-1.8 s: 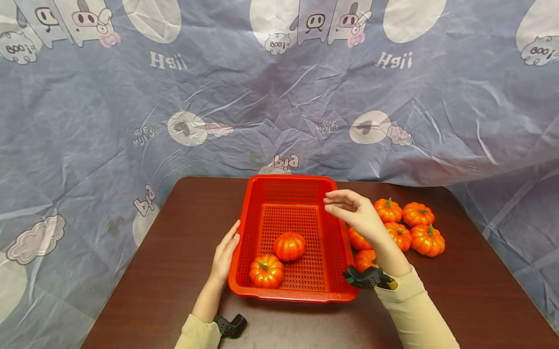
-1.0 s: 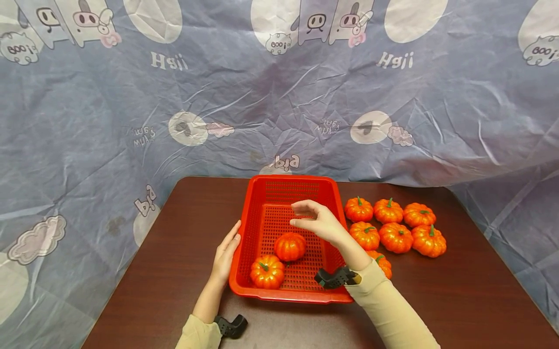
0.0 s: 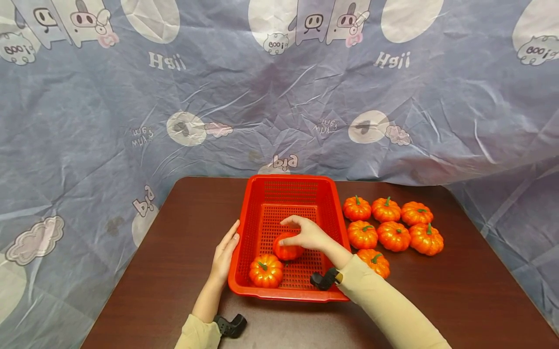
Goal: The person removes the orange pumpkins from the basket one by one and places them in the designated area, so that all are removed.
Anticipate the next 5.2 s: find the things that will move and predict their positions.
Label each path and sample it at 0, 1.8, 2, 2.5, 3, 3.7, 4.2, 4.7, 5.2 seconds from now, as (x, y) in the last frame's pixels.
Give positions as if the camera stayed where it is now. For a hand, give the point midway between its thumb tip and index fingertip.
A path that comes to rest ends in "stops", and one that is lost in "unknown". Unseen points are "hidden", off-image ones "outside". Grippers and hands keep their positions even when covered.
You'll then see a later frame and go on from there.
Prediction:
small orange pumpkin: (287, 247) (291, 217) (297, 210) (326, 203) (363, 206) (397, 218) (408, 236) (412, 249) (410, 261)
right hand: (287, 234) (301, 208) (308, 202) (339, 196) (375, 199) (409, 216) (424, 235) (423, 247) (419, 260)

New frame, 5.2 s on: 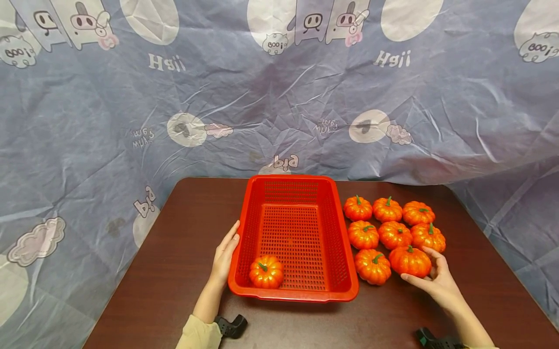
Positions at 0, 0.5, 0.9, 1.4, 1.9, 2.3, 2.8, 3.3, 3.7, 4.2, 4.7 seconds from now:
right hand: (421, 260) (418, 263) (420, 264) (423, 260) (422, 235) (403, 216) (373, 201) (335, 198) (310, 204) (286, 218) (278, 232)

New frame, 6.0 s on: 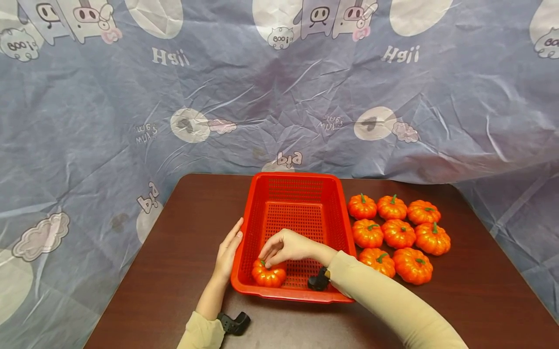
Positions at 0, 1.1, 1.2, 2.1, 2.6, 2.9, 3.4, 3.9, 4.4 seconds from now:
small orange pumpkin: (269, 271) (269, 267) (269, 265) (292, 228) (331, 220) (351, 219) (391, 222) (427, 231) (453, 249)
right hand: (270, 263) (272, 256) (272, 252) (300, 213) (344, 202) (368, 202) (411, 206) (454, 217) (481, 233)

